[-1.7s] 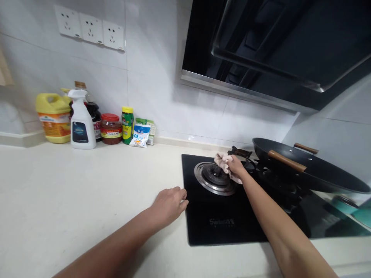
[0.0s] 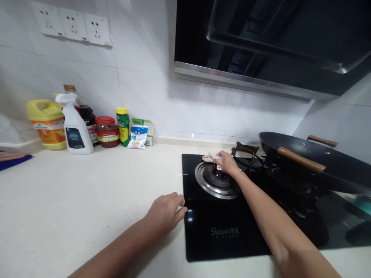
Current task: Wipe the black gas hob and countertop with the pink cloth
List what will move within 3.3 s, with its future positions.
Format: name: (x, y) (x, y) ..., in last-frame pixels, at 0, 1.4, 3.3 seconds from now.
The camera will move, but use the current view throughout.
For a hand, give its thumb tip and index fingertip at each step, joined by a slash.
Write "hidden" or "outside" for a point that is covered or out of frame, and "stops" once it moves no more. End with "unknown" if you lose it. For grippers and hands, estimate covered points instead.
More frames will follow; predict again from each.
pink cloth: (212, 159) (220, 158) outside
left hand: (183, 208)/(182, 210) (182, 207)/(181, 211) (205, 223)/(200, 217)
right hand: (216, 160)/(217, 157) (223, 159)/(224, 153) outside

